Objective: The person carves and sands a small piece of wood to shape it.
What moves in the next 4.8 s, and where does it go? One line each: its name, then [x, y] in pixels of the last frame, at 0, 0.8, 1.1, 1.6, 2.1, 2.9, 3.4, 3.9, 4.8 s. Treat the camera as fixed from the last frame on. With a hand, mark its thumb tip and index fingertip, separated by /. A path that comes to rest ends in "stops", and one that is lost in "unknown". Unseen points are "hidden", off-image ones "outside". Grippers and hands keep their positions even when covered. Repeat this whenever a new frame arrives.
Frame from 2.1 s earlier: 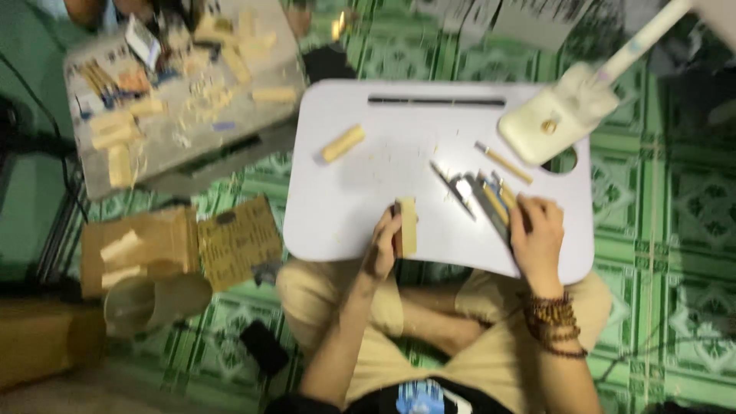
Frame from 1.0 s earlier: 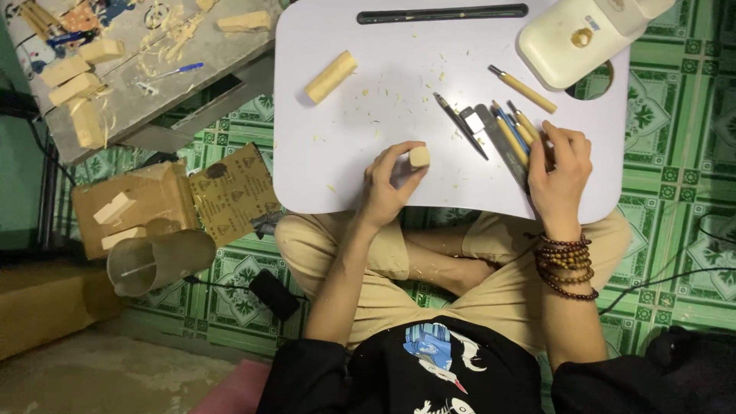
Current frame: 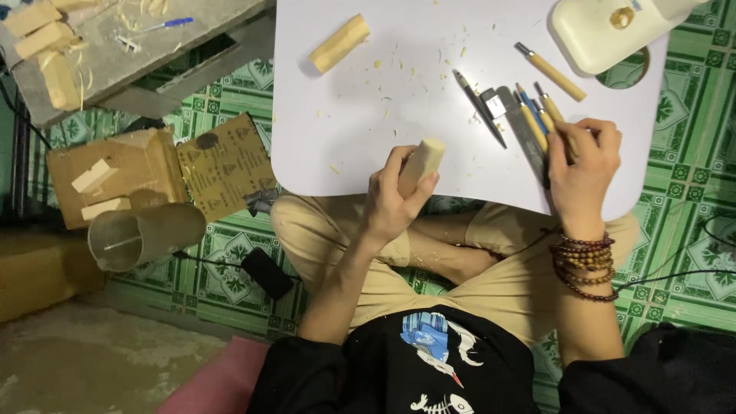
pale wooden carving block: [422, 164] [425, 189] [423, 204] [404, 167] [403, 167] [404, 186] [414, 185] [425, 195] [423, 184]
black-handled craft knife: [480, 109] [480, 109] [480, 109] [480, 109] [480, 109] [464, 86] [462, 186] [456, 203] [452, 187]
left hand: [434, 177]/[421, 160] [440, 198]/[430, 177] [441, 222]/[425, 187] [420, 175]/[401, 154] [421, 173]/[400, 153] [412, 191]/[407, 175] [421, 194]/[419, 174] [441, 208]/[430, 188] [437, 191]/[428, 181]
right hand: [556, 132]/[558, 124] [562, 126]/[567, 110] [558, 126]/[568, 109] [571, 124]/[571, 111] [545, 149]/[546, 147] [474, 88]/[483, 96] [472, 192]/[464, 184] [466, 204]/[461, 194] [457, 192]/[453, 182]

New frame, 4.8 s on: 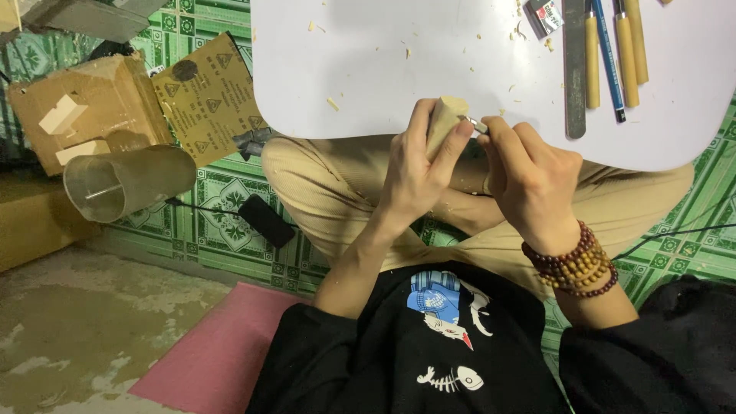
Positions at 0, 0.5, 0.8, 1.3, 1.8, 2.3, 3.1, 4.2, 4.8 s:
black-handled craft knife: [482, 128] [472, 129] [469, 124] [485, 117] [476, 134] [491, 139] [487, 144] [486, 143] [481, 134]
left hand: [464, 133]/[451, 119] [459, 127]/[444, 102] [459, 122]/[444, 99] [433, 120]/[442, 97] [452, 130]/[452, 91] [472, 148]/[457, 100] [478, 144]/[458, 98] [476, 145]/[461, 100] [471, 129]/[453, 97]
right hand: [489, 133]/[484, 120] [477, 133]/[476, 125] [477, 128]/[476, 120] [489, 124]/[485, 118] [485, 139]/[483, 137] [503, 148]/[495, 145] [499, 152]/[492, 149] [498, 148]/[494, 145] [487, 140]/[485, 131]

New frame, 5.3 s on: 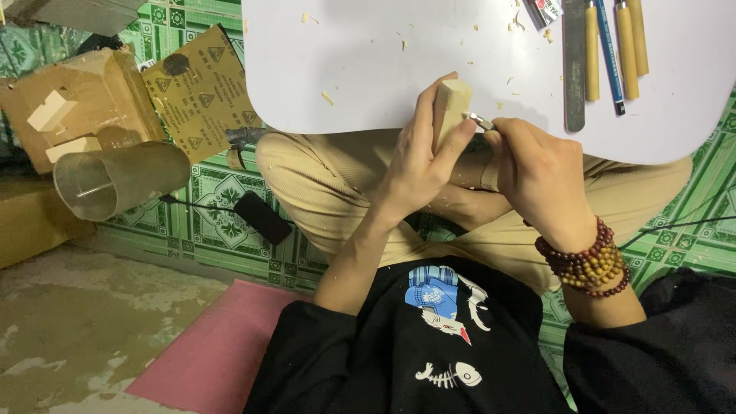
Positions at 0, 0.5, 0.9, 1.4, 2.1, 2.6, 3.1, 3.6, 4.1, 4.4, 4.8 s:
pale wooden carving block: [450, 112] [454, 116] [455, 120] [449, 116] [439, 111] [449, 114] [450, 111] [444, 132] [445, 134] [445, 124] [443, 121]
black-handled craft knife: [485, 124] [487, 131] [484, 138] [481, 127] [484, 108] [477, 123] [483, 127] [490, 119] [473, 127] stops
left hand: [468, 122]/[454, 81] [466, 134]/[461, 87] [476, 141]/[459, 88] [471, 129]/[457, 96] [449, 111]/[455, 83] [465, 130]/[457, 85] [471, 122]/[454, 82] [439, 110]/[467, 85] [439, 120]/[459, 96] [466, 135]/[463, 108] [468, 127]/[457, 117]
right hand: [495, 134]/[495, 130] [499, 139]/[493, 134] [496, 145]/[486, 144] [488, 132]/[482, 125] [491, 117]/[481, 112] [480, 129]/[477, 127] [492, 129]/[491, 130] [498, 127]/[490, 132] [484, 134]/[482, 137] [483, 139]/[480, 140] [479, 134]/[479, 130]

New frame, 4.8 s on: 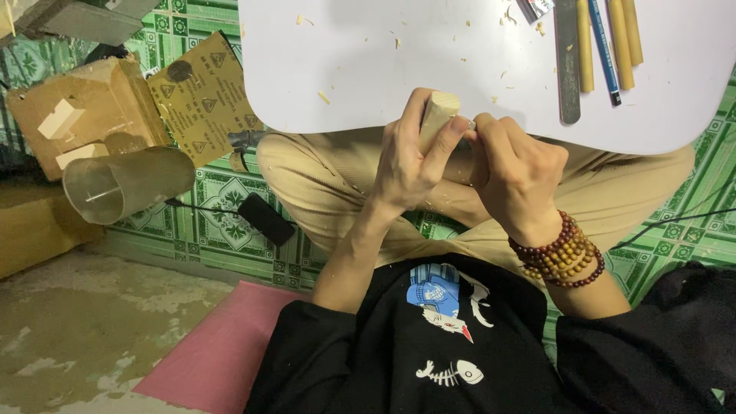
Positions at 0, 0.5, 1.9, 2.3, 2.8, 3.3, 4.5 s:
black-handled craft knife: [471, 125] [482, 114] [469, 111] [462, 114] [461, 110] [461, 111] [462, 119]
left hand: [461, 124]/[451, 114] [445, 122]/[451, 100] [445, 114]/[445, 87] [450, 120]/[448, 85] [447, 111]/[443, 100] [448, 118]/[434, 115] [449, 125]/[446, 95]
right hand: [473, 130]/[473, 127] [485, 122]/[483, 126] [476, 119]/[476, 124] [469, 119]/[470, 123] [464, 115]/[465, 115] [472, 112]/[472, 120] [474, 127]/[465, 130]

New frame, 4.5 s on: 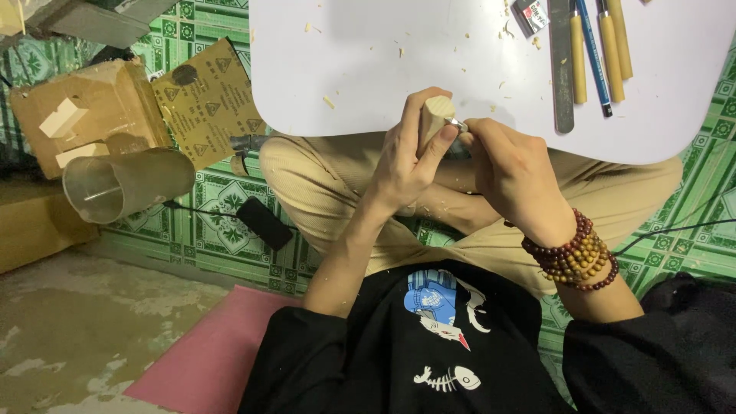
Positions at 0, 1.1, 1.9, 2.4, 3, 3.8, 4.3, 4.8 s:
pale wooden carving block: [434, 122] [431, 116] [435, 119] [431, 111] [431, 104] [428, 118] [419, 117] [420, 139]
black-handled craft knife: [461, 127] [457, 120] [462, 107] [457, 119] [456, 86] [451, 118] [442, 109] [455, 121]
left hand: [449, 131]/[446, 103] [447, 114]/[443, 107] [426, 102]/[447, 87] [444, 117]/[445, 94] [451, 105]/[446, 94] [410, 107]/[439, 110] [405, 105]/[433, 119] [396, 118]/[440, 126]
right hand: [473, 135]/[464, 138] [459, 127]/[456, 122] [466, 113]/[461, 117] [462, 125]/[462, 125] [465, 98]/[457, 103] [458, 123]/[456, 123] [448, 115]/[446, 118] [461, 129]/[459, 134]

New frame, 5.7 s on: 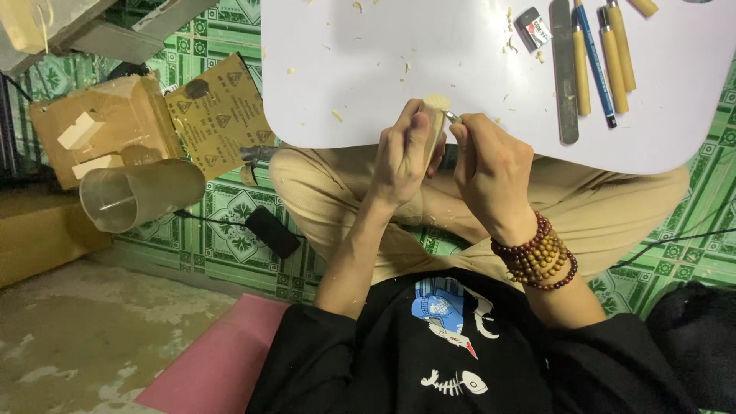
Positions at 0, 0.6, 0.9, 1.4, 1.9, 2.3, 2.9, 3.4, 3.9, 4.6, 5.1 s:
pale wooden carving block: [431, 127] [431, 161] [431, 152] [441, 151] [446, 140] [438, 128] [424, 120] [434, 113] [433, 111] [435, 111] [442, 122]
black-handled craft knife: [453, 117] [535, 84] [492, 144] [475, 155] [474, 151] [467, 134] [473, 113] [462, 118] [464, 115] [456, 114] [465, 106]
left hand: [419, 115]/[441, 133] [418, 143]/[451, 154] [442, 159]/[454, 139] [433, 146]/[461, 118] [469, 157]/[459, 122] [458, 138]/[449, 129] [446, 115]/[445, 106] [457, 121]/[453, 100] [452, 113]/[446, 108] [459, 119]/[450, 100] [469, 123]/[461, 115]
right hand: [460, 125]/[454, 131] [546, 90]/[522, 102] [491, 154]/[486, 150] [489, 163]/[473, 152] [484, 158]/[476, 148] [474, 142]/[467, 130] [479, 119]/[472, 115] [475, 126]/[468, 125] [468, 120]/[464, 115] [467, 123]/[464, 124] [472, 117]/[469, 106]

